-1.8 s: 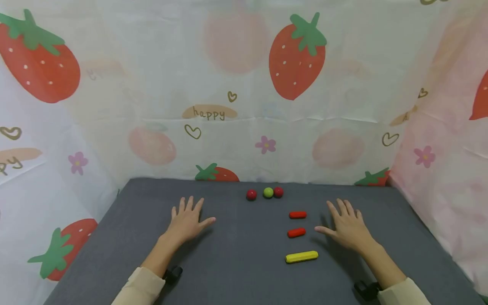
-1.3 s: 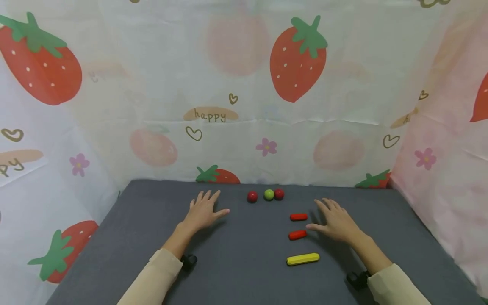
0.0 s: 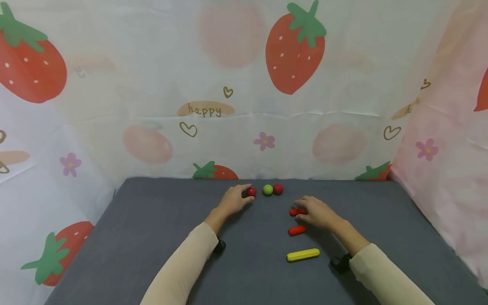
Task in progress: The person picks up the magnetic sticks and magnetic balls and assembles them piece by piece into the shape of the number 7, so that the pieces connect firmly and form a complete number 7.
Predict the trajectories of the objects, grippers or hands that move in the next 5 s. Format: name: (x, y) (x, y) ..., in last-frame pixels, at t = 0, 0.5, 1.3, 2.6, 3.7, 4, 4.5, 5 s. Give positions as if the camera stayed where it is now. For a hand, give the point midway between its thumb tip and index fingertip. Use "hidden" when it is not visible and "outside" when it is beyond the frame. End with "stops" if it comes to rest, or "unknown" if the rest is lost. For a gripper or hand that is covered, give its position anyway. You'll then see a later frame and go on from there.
red magnetic ball: (252, 192) (253, 194) (250, 194) (244, 210) stops
short red magnetic stick: (298, 212) (298, 212) (298, 212) (297, 213) (293, 210) (285, 208) (269, 207) (261, 208)
left hand: (250, 188) (254, 191) (250, 190) (243, 205) stops
right hand: (289, 206) (290, 209) (290, 209) (290, 210) (286, 208) (278, 206) (263, 205) (255, 205)

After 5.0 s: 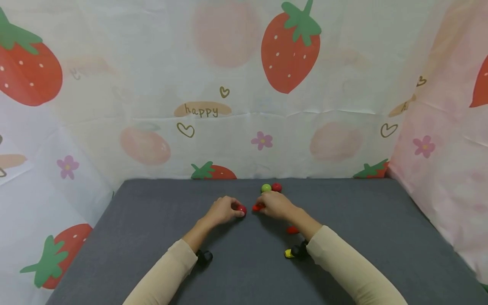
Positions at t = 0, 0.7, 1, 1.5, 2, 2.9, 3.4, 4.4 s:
right hand: (253, 205) (249, 206) (249, 206) (249, 206) (249, 206) (252, 202) (262, 186) (269, 185)

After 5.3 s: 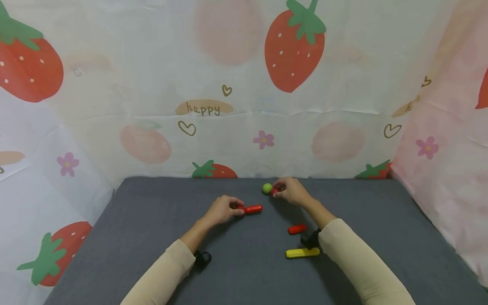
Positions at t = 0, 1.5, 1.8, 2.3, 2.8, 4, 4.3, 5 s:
red magnetic ball: (275, 191) (267, 208) stops
short red magnetic stick: (297, 229) (297, 229) (297, 229) (297, 229) (297, 229) (296, 231) (292, 230) (270, 244)
right hand: (268, 189) (261, 204) (261, 204) (261, 205) (268, 206) (288, 226) (284, 227) (265, 240)

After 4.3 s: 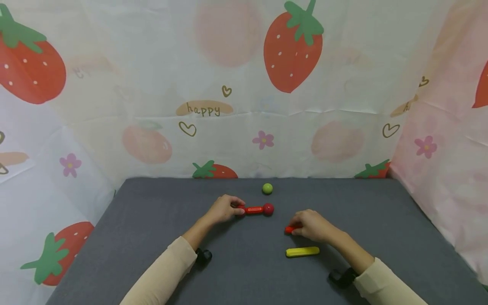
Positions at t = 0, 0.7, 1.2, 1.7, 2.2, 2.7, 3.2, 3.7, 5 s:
red magnetic ball: (242, 208) (242, 209) (245, 209) (250, 208) stops
short red magnetic stick: (255, 210) (255, 211) (258, 210) (263, 210) stops
red magnetic ball: (268, 209) (268, 209) (272, 209) (276, 209) stops
short red magnetic stick: (291, 229) (269, 243) (264, 255) (268, 258) (269, 264) stops
long yellow magnetic stick: (303, 252) (303, 252) (303, 252) (303, 252) (303, 252) (303, 252) (302, 250) (302, 253) (290, 227)
right hand: (284, 226) (265, 239) (261, 250) (264, 253) (264, 255) (276, 237) (292, 247) (294, 249) (283, 222)

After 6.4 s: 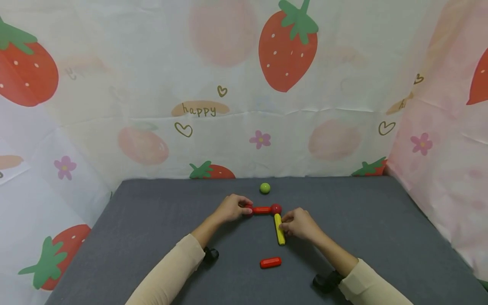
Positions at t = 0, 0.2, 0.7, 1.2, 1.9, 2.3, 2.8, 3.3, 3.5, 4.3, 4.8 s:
left hand: (249, 204) (249, 203) (249, 204) (249, 204) (249, 202) (249, 202) (248, 203) (265, 234) (270, 247) (270, 257) (269, 258)
right hand: (275, 221) (276, 221) (275, 220) (275, 216) (269, 206) stops

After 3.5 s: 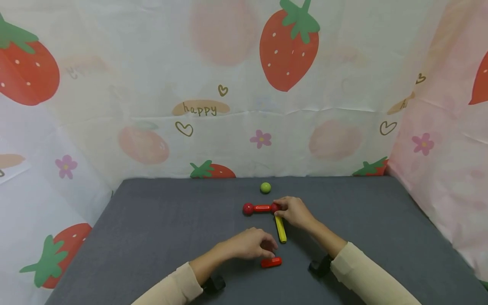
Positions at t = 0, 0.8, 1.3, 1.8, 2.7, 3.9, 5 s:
short red magnetic stick: (271, 263) (274, 262) (274, 262) (275, 262) (279, 251) (274, 254) (271, 254)
left hand: (271, 247) (270, 257) (269, 258) (269, 256) (276, 244) (270, 248) (271, 240)

